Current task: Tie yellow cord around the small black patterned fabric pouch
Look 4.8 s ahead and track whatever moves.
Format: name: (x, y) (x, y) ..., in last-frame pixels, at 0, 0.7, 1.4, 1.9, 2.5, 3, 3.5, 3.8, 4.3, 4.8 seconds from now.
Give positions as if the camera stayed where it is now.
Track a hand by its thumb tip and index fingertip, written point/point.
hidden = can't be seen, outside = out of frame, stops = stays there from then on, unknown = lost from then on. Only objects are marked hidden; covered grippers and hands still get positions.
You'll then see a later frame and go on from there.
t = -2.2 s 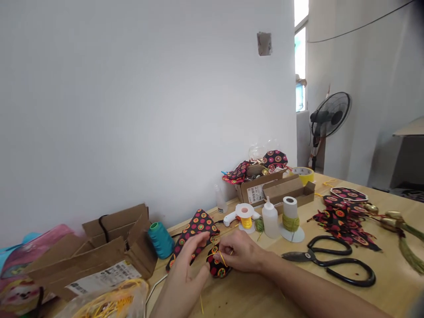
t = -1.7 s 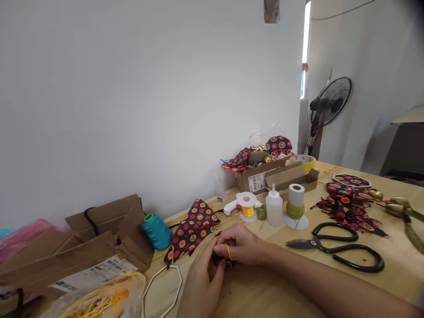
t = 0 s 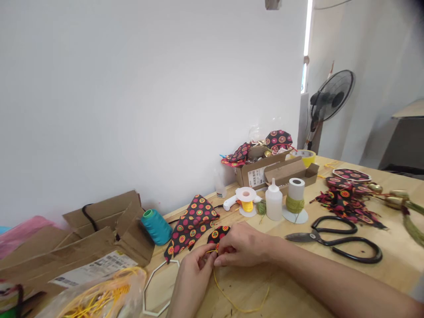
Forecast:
left hand: (217, 251)/(219, 245) (216, 250)/(220, 252) (219, 251)/(223, 259) (220, 248)/(224, 259) (216, 247)/(223, 252) (217, 247)/(223, 253) (218, 248)/(224, 258) stops

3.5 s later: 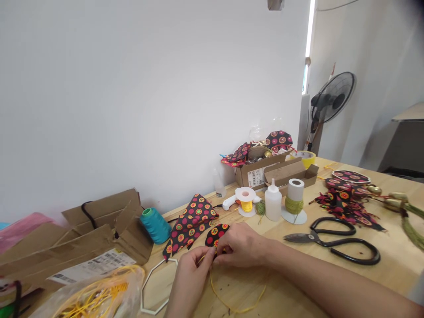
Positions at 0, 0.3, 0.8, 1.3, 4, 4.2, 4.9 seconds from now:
small black patterned fabric pouch: (217, 237) (217, 237) (216, 237) (216, 237) (207, 252) (206, 253) (203, 250)
yellow cord: (211, 276) (211, 277) (211, 277) (211, 277) (207, 247) (207, 248) (225, 288)
right hand: (216, 261)/(220, 258) (218, 257)/(221, 257) (219, 258)/(221, 258) (219, 258)/(221, 257) (210, 243)/(211, 246) (212, 245)/(210, 245) (209, 255)/(207, 255)

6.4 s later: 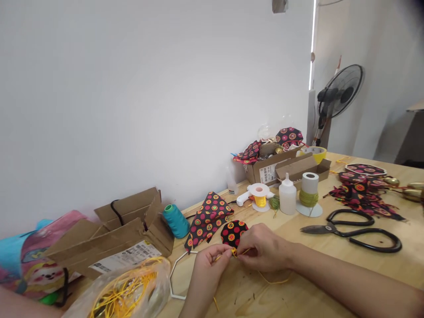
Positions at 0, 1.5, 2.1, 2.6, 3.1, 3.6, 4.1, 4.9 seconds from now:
yellow cord: (235, 252) (231, 245) (230, 242) (229, 245) (229, 248) (226, 246) (227, 241) (231, 249)
left hand: (232, 250)/(234, 251) (228, 247)/(230, 249) (224, 244)/(226, 241) (230, 249)/(232, 248) (229, 246)/(230, 250) (227, 246)/(226, 249) (230, 248)/(222, 236) (223, 245)/(217, 238)
right hand: (244, 253)/(242, 262) (242, 239)/(226, 238) (242, 242)/(223, 230) (232, 247)/(220, 248) (233, 249)/(229, 249) (231, 250)/(227, 253) (229, 246)/(233, 260) (282, 193)/(289, 233)

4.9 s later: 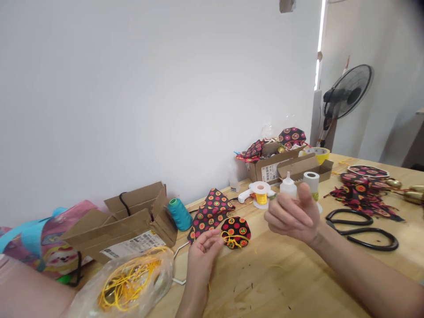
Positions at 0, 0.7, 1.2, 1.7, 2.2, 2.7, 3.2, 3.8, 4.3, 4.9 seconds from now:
left hand: (224, 237)/(219, 231) (227, 242)/(228, 241) (229, 241)/(228, 244) (229, 242)/(229, 244) (230, 241)/(230, 242) (232, 243)/(231, 245) (233, 244)/(233, 241) stops
right hand: (281, 189)/(287, 227) (238, 231)/(238, 236) (238, 218)/(239, 225) (233, 240)/(230, 240) (234, 232)/(232, 237) (232, 238)/(232, 243) (234, 230)/(232, 236) (234, 233)/(231, 237) (234, 230)/(233, 237) (233, 234)/(231, 238)

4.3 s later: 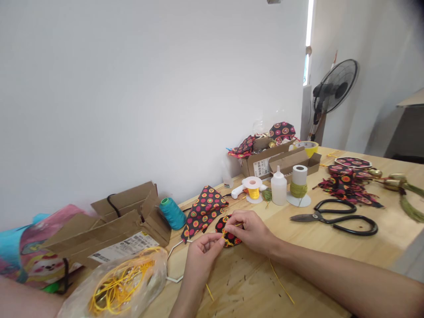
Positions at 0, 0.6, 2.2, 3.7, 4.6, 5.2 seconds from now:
yellow cord: (225, 237) (226, 239) (225, 237) (228, 232) (225, 228) (223, 224)
right hand: (227, 226)/(226, 232) (226, 230)/(224, 234) (227, 232)/(224, 235) (228, 220)/(228, 221) (226, 213)/(226, 213) (226, 215)/(225, 214)

